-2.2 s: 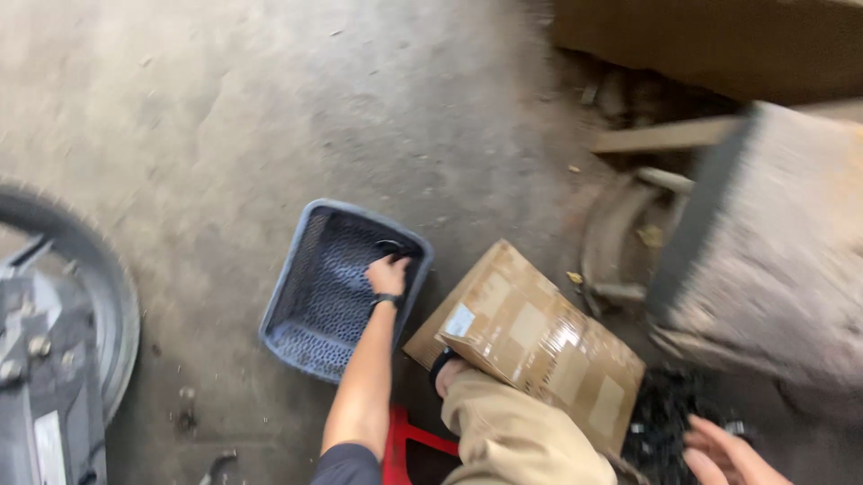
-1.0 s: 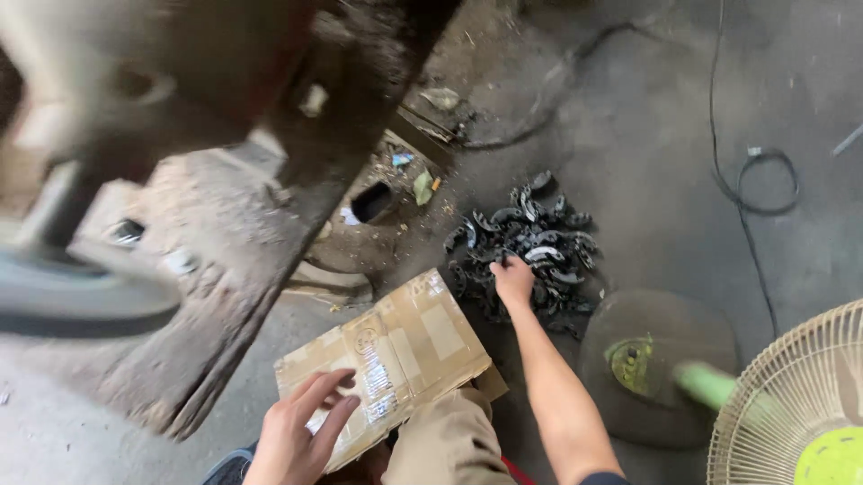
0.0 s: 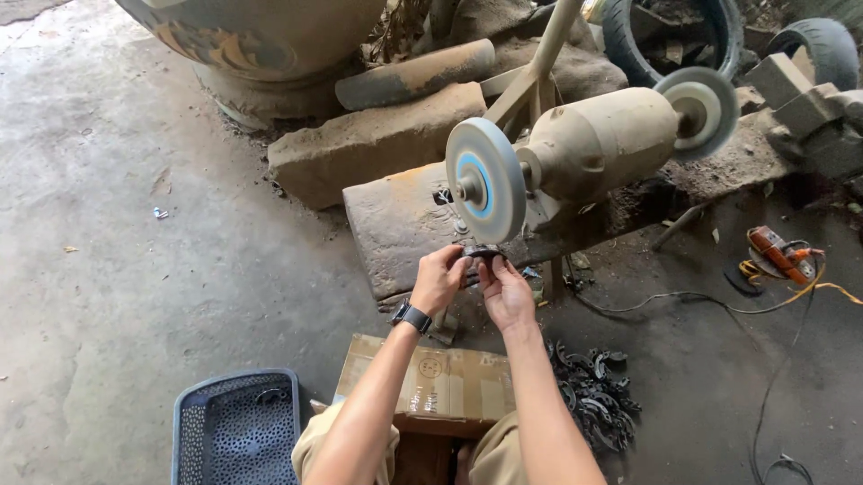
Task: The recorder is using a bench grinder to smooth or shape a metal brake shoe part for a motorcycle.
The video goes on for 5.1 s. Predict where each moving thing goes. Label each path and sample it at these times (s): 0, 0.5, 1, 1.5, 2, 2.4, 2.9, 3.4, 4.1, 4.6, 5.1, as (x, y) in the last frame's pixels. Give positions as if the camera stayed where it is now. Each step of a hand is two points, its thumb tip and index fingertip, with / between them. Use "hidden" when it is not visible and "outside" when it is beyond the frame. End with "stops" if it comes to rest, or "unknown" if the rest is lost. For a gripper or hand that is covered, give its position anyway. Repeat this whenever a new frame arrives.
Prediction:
curved metal brake shoe: (483, 252) (475, 243) (478, 242) (490, 244) (487, 242) (482, 240) (478, 238) (476, 236) (478, 242) (472, 242) (469, 238)
left hand: (467, 259)/(464, 249) (473, 243)/(470, 234) (476, 243)/(474, 233) (485, 244)/(482, 235) (482, 245)/(479, 236) (475, 249)/(471, 241) (469, 250)/(466, 242) (466, 245)/(465, 235) (468, 261)/(463, 253) (465, 258)/(466, 252) (460, 254)/(460, 245)
right hand: (499, 257)/(493, 252) (499, 249)/(496, 242) (502, 248)/(499, 242) (514, 247)/(510, 242) (509, 246)/(507, 240) (505, 238)/(500, 232) (496, 237)/(491, 232) (496, 237)/(493, 229) (492, 244)/(487, 241) (487, 242)/(480, 236) (485, 239)/(478, 234)

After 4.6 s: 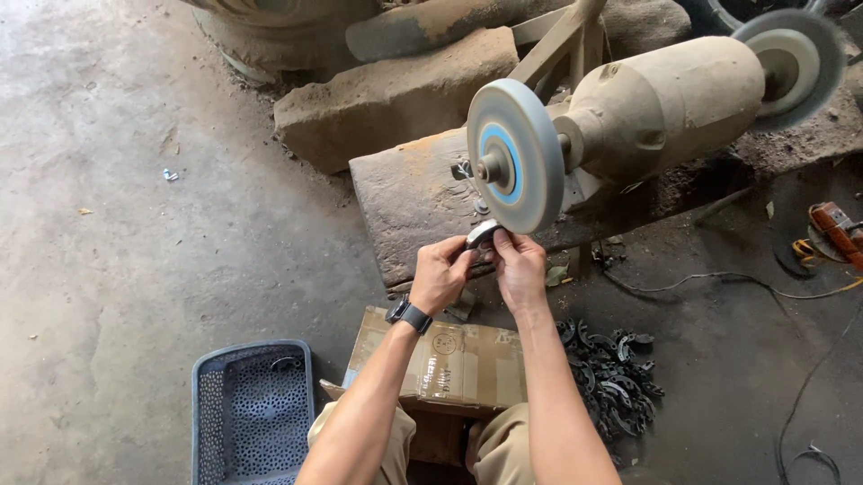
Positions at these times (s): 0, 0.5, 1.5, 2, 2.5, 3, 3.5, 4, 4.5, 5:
curved metal brake shoe: (483, 232) (479, 227) (483, 225) (485, 220) (469, 212) (481, 221) (481, 223) (481, 228) (484, 227) (487, 221)
left hand: (474, 252)/(475, 243) (468, 246)/(468, 236) (462, 243)/(461, 228) (471, 239)/(469, 230) (450, 232)/(451, 218) (468, 242)/(471, 229) (465, 241)/(463, 229) (463, 246)/(463, 230) (473, 238)/(470, 227) (469, 237)/(467, 223)
right hand: (500, 231)/(492, 224) (498, 227)/(490, 222) (502, 232)/(496, 224) (504, 224)/(497, 218) (487, 218)/(482, 212) (500, 226)/(494, 217) (500, 227)/(494, 218) (500, 233)/(494, 226) (507, 229)/(501, 221) (506, 228)/(500, 219)

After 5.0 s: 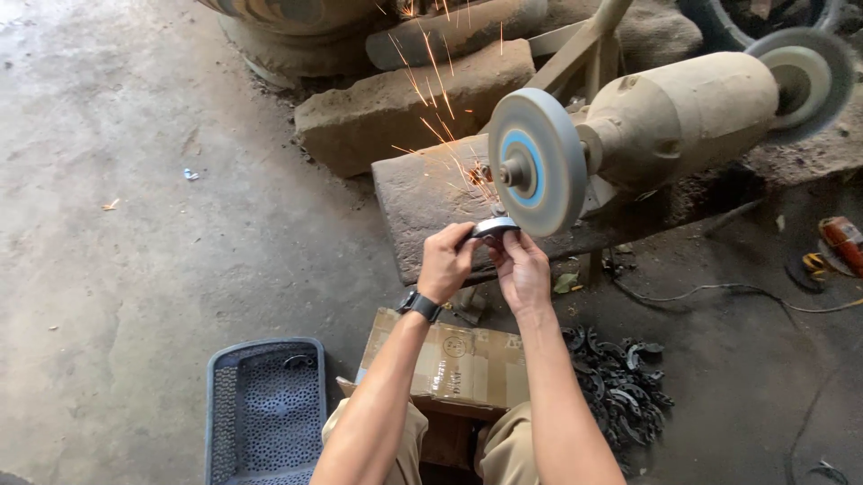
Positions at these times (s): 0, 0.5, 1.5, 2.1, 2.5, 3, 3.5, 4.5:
left hand: (476, 240)/(474, 227) (476, 247)/(478, 237) (478, 249)/(482, 238) (468, 246)/(468, 231) (472, 245)/(472, 231) (474, 241)/(473, 228) (475, 249)/(474, 235) (497, 244)/(497, 233)
right hand: (512, 232)/(506, 224) (508, 230)/(503, 223) (510, 233)/(505, 227) (506, 235)/(501, 227) (508, 232)/(502, 226) (511, 232)/(506, 223) (514, 243)/(508, 234) (531, 229)/(527, 222)

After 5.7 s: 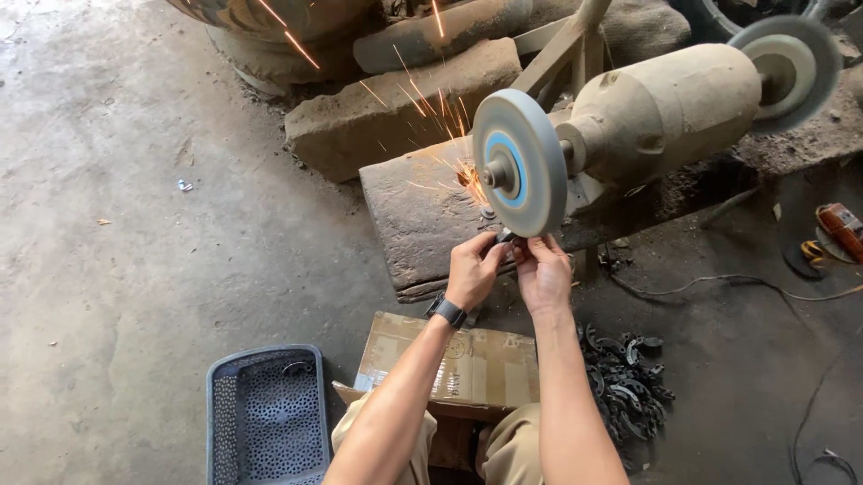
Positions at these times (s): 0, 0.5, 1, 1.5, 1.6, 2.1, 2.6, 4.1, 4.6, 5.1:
curved metal brake shoe: (508, 236) (522, 241) (509, 236) (518, 238) (515, 235) (505, 229) (498, 235) (482, 223) (479, 229) (475, 229)
left hand: (507, 246)/(504, 242) (519, 242)/(516, 240) (500, 245)/(500, 235) (509, 242)/(505, 235) (509, 244)/(507, 236) (492, 242)/(492, 234) (489, 248)/(487, 240) (468, 243)/(469, 235) (468, 243)/(467, 232) (456, 248)/(457, 235)
right hand: (536, 233)/(533, 225) (551, 232)/(548, 224) (537, 233)/(532, 227) (541, 233)/(537, 225) (541, 231)/(536, 224) (527, 231)/(522, 224) (521, 231)/(514, 225) (500, 229)/(496, 222) (502, 232)/(498, 227) (492, 235)/(485, 229)

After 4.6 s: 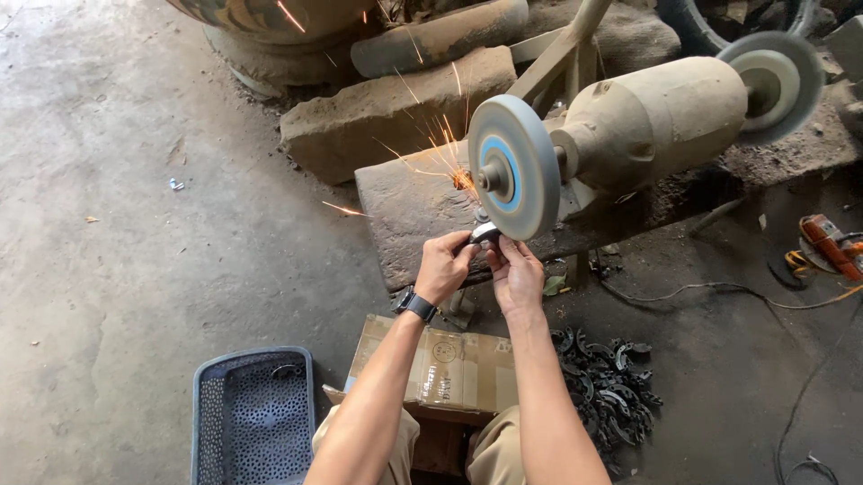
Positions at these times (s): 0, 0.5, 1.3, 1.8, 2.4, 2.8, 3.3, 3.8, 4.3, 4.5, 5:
curved metal brake shoe: (484, 232) (481, 232) (485, 231) (486, 240) (520, 243) (502, 236) (513, 240) (507, 239) (494, 241) (475, 258) (261, 352)
left hand: (473, 246)/(472, 235) (461, 250)/(462, 237) (471, 244)/(469, 232) (466, 254)/(467, 243) (506, 244)/(509, 249) (495, 253)/(500, 258) (492, 249)/(493, 232) (497, 248)/(498, 232) (475, 256)/(473, 243) (457, 286)/(453, 265) (281, 369)/(275, 359)
right hand: (507, 236)/(503, 231) (497, 238)/(490, 233) (506, 239)/(502, 231) (502, 251)/(495, 244) (534, 251)/(527, 248) (520, 237)/(514, 234) (530, 247)/(524, 240) (529, 245)/(524, 238) (512, 245)/(508, 238) (493, 254)/(485, 250) (317, 352)/(311, 342)

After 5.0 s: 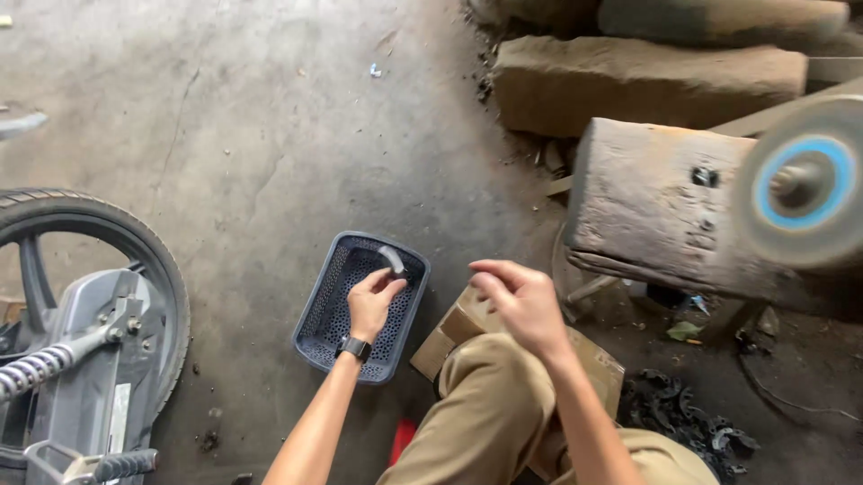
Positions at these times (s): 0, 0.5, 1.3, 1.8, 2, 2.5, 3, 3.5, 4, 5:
curved metal brake shoe: (391, 259) (385, 313) hidden hidden hidden hidden hidden hidden (411, 296) (411, 296)
curved dark brake shoe: hidden hidden hidden hidden hidden hidden (664, 447) (685, 433) (708, 282) (691, 253)
left hand: (403, 281)/(399, 270) (401, 310)/(391, 309) (575, 287)/(586, 273) (751, 422)/(769, 403) (716, 416)/(733, 396) (707, 402)/(719, 384) (723, 391)/(728, 373) (718, 387)/(724, 371) (680, 294)/(670, 303) (688, 249)/(689, 241)
right hand: (481, 277)/(473, 266) (432, 306)/(433, 292) (641, 312)/(642, 301) (696, 427)/(705, 423) (671, 411)/(689, 410) (643, 406)/(649, 406) (663, 444)/(657, 455) (699, 451)/(691, 443) (733, 297)/(723, 296) (707, 265)/(699, 258)

